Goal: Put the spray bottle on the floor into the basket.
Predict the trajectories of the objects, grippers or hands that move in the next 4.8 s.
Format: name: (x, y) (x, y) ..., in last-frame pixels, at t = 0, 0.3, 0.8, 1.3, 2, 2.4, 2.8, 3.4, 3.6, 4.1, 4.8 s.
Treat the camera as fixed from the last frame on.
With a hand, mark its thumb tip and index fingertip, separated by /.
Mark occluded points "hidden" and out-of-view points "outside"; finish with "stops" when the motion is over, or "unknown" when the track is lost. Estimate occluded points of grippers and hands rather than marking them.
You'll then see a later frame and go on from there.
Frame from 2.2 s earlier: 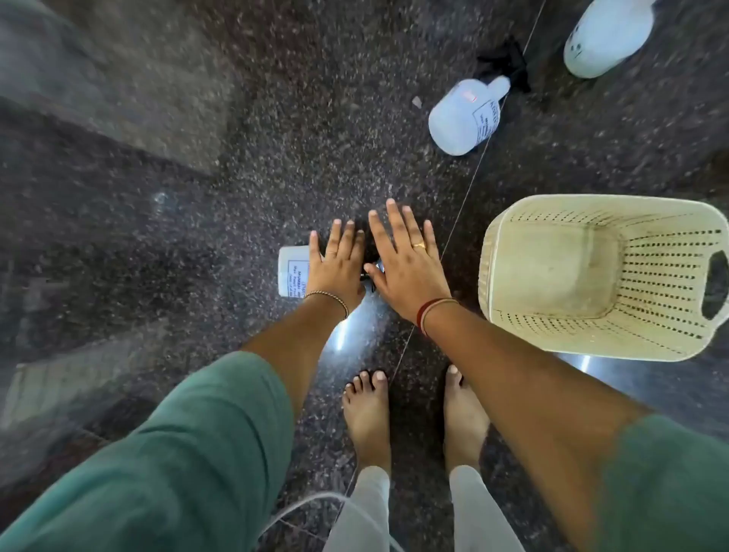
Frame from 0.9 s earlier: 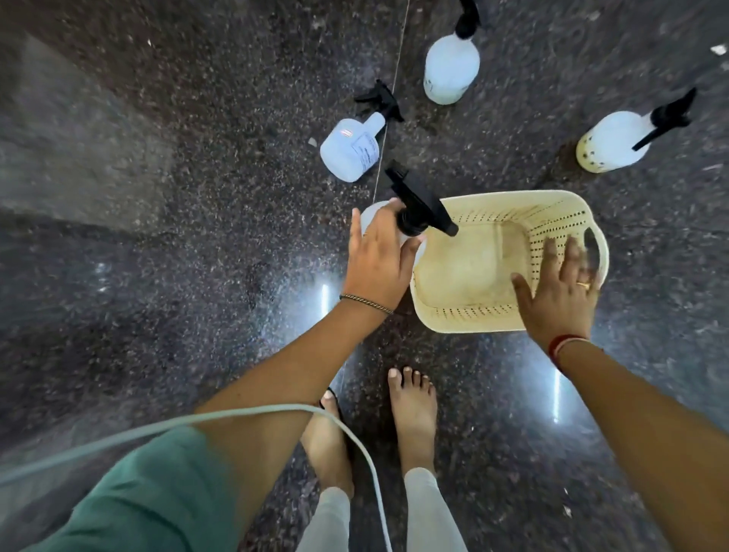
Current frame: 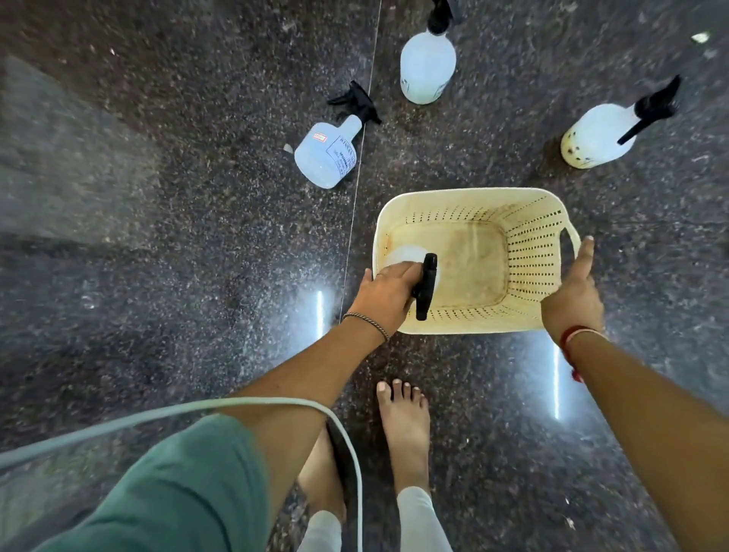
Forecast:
white spray bottle with black trigger: (412, 271) (414, 274) (418, 282) (328, 286) (323, 297) stops
white spray bottle with blue label: (329, 153) (329, 153) (329, 153) (329, 153) (329, 153) (329, 153) (336, 151) (340, 134) (355, 197) (335, 235) (324, 244)
cream plastic basket: (473, 261) (472, 257) (468, 259) (371, 266) (362, 270) stops
left hand: (404, 293)/(422, 274) (407, 286)/(423, 272) (410, 281)/(416, 268) (311, 287)/(323, 269) (259, 250)/(261, 228) (339, 148)/(295, 118) (350, 162)/(325, 137) (364, 181)/(327, 105) (376, 250)/(350, 167) (345, 249)/(317, 201) (323, 271)/(294, 200)
right hand: (563, 302)/(595, 239) (560, 301)/(595, 238) (553, 304)/(588, 243) (454, 311)/(483, 252) (404, 186)/(421, 147) (343, 153)/(362, 111) (352, 152)/(368, 111) (403, 44)/outside (388, 135)/(388, 87) (345, 225)/(344, 210) (329, 238)/(324, 222)

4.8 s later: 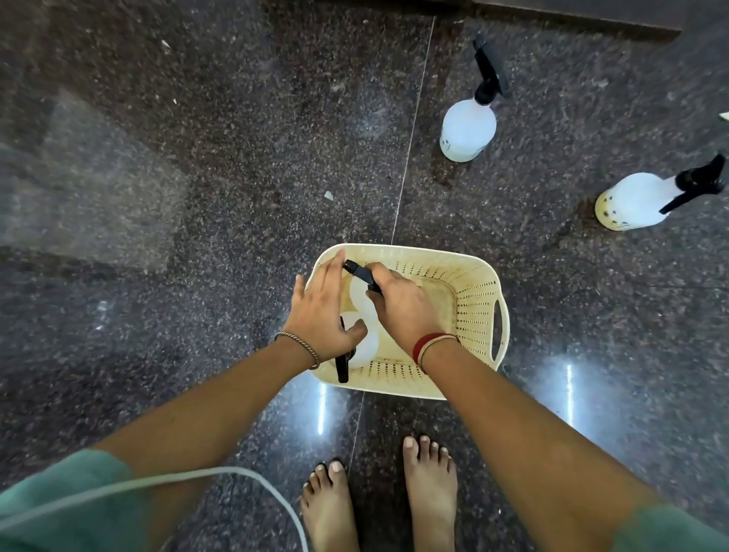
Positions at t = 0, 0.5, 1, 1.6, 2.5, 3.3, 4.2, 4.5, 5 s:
white spray bottle with blue label: (367, 294) (386, 285) stops
spray bottle with yellow dotted base: (637, 200) (637, 200) (637, 200) (608, 221) (418, 345) (409, 346) stops
white spray bottle with black trigger: (468, 127) (468, 127) (468, 127) (468, 127) (468, 127) (468, 127) (468, 127) (469, 130) (525, 151)
left hand: (366, 322)/(342, 250) (392, 326)/(396, 259) (557, 266)/(571, 205) (519, 263)/(527, 214) (390, 311)/(399, 254) (387, 306)/(392, 266) (401, 277)/(381, 225) (405, 280)/(382, 234) (372, 285)/(376, 277)
right hand: (373, 289)/(368, 272) (408, 312)/(415, 249) (678, 183)/outside (675, 203)/(700, 185) (447, 356)/(430, 309) (435, 365)/(419, 328) (473, 89)/(514, 19) (485, 90)/(502, 65) (630, 76)/(652, 60)

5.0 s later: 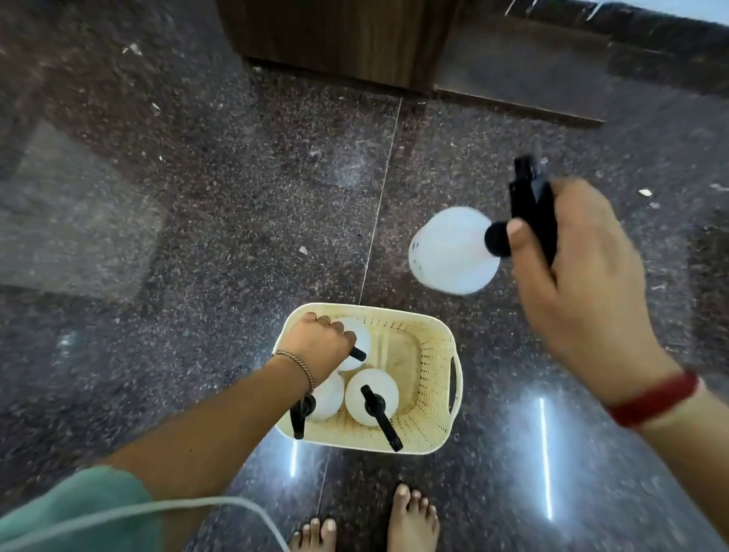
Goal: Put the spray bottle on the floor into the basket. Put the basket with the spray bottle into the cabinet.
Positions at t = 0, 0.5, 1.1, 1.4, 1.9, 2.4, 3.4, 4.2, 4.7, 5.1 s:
white spray bottle with black trigger: (320, 396) (320, 396) (320, 396) (320, 396) (322, 391) (327, 393) (316, 392) (318, 398) (335, 363) (407, 193)
white spray bottle with blue label: (350, 343) (353, 346) (357, 345) (356, 347) (351, 347) (351, 347) (351, 347) (350, 350) (384, 294) (475, 120)
spray bottle with yellow dotted base: (371, 397) (371, 397) (371, 397) (371, 397) (371, 396) (376, 401) (372, 398) (374, 400) (414, 370) (494, 217)
white spray bottle with black trigger: (458, 249) (415, 368) (404, 356) (406, 357) (406, 357) (406, 357) (406, 357) (406, 357) (463, 310) (569, 151)
cream plastic basket: (368, 378) (368, 378) (368, 378) (368, 378) (368, 378) (368, 378) (366, 376) (367, 375) (404, 340) (488, 194)
left hand: (338, 343)/(343, 335) (330, 350)/(332, 341) (347, 333)/(339, 326) (365, 340)/(336, 325) (308, 392)/(296, 376) (323, 395)/(315, 389) (291, 351)/(282, 352) (285, 373)/(272, 375) (288, 324)/(278, 331) (356, 149)/(347, 161)
right hand: (519, 219)/(535, 207) (431, 376)/(438, 372) (413, 349)/(425, 350) (412, 357)/(449, 355) (377, 404)/(384, 412) (383, 409)/(392, 431) (434, 384)/(464, 362) (443, 389)/(440, 381) (508, 363)/(501, 348) (604, 238)/(595, 220)

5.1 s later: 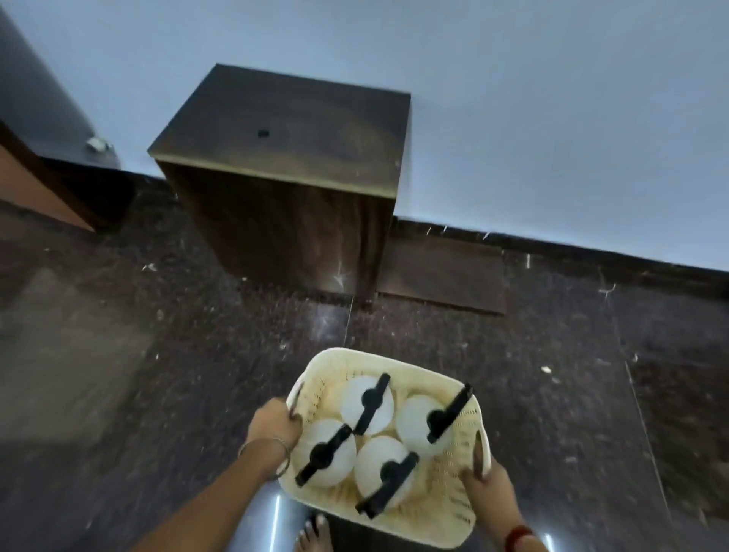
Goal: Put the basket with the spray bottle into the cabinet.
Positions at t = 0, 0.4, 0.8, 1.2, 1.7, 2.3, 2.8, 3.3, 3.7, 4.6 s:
white spray bottle with black trigger: (326, 453) (339, 376) (348, 360) (373, 355) (401, 351) (409, 344) (391, 373) (288, 337) (255, 289) (275, 252)
white spray bottle with blue label: (367, 404) (374, 334) (382, 321) (410, 320) (439, 323) (448, 319) (423, 340) (310, 293) (269, 252) (283, 222)
spray bottle with yellow dotted base: (385, 469) (387, 392) (394, 376) (417, 380) (441, 380) (448, 377) (435, 399) (337, 349) (299, 299) (308, 255)
white spray bottle with black trigger: (426, 425) (422, 356) (423, 340) (450, 348) (477, 353) (487, 353) (468, 368) (358, 310) (316, 266) (317, 228)
cream plastic basket: (383, 446) (390, 373) (397, 353) (422, 356) (451, 356) (462, 352) (447, 374) (335, 320) (293, 272) (298, 230)
dark wooden cabinet door: (285, 231) (285, 231) (285, 231) (285, 231) (285, 231) (288, 228) (257, 260) (180, 294) (151, 217) (151, 217)
left hand: (295, 414)/(290, 417) (315, 345)/(309, 348) (326, 335)/(320, 337) (372, 273)/(358, 284) (389, 241)/(395, 218) (400, 266)/(395, 257) (347, 318)/(344, 323) (263, 403)/(275, 401) (257, 368)/(236, 356) (248, 246)/(248, 221)
right hand: (462, 478)/(463, 454) (454, 409)/(455, 399) (457, 390)/(454, 376) (481, 393)/(479, 381) (506, 399)/(504, 384) (515, 401)/(515, 388) (500, 414)/(508, 394) (395, 342)/(393, 334) (350, 294)/(350, 289) (349, 249)/(350, 237)

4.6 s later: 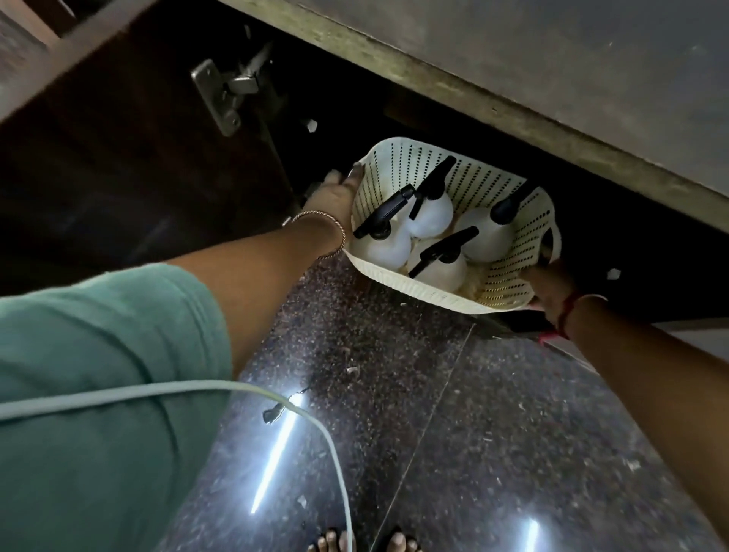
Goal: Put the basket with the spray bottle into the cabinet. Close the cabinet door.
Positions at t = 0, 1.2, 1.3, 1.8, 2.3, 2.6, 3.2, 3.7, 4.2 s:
white spray bottle with black trigger: (383, 241) (398, 189) (398, 189) (398, 189) (398, 189) (398, 189) (398, 189) (398, 189) hidden
white spray bottle with blue label: (428, 211) (444, 169) (444, 169) (444, 169) (444, 169) (444, 169) (444, 169) (444, 169) hidden
spray bottle with yellow dotted base: (439, 264) (455, 223) stops
white spray bottle with black trigger: (486, 233) (512, 209) (512, 209) (512, 209) (512, 209) (512, 209) (512, 209) (512, 209) hidden
cream plastic basket: (449, 228) (457, 205) stops
dark wooden cabinet door: (120, 171) (120, 171) (120, 171) (120, 171) (48, 365) (139, 434) (366, 360) (381, 264) (424, 230)
left hand: (340, 215)/(350, 166) (366, 179)/(357, 152) (349, 204)/(342, 182) outside outside (98, 422)/(30, 289) (401, 359)/(341, 228) (571, 380)/(486, 267) (509, 351)/(589, 224)
right hand: (516, 272)/(521, 244) (516, 233)/(547, 238) (489, 253)/(528, 238) outside (22, 292)/outside (17, 298)/(18, 273) (403, 361)/(336, 249) (628, 513)/(570, 366) outside/(672, 277)

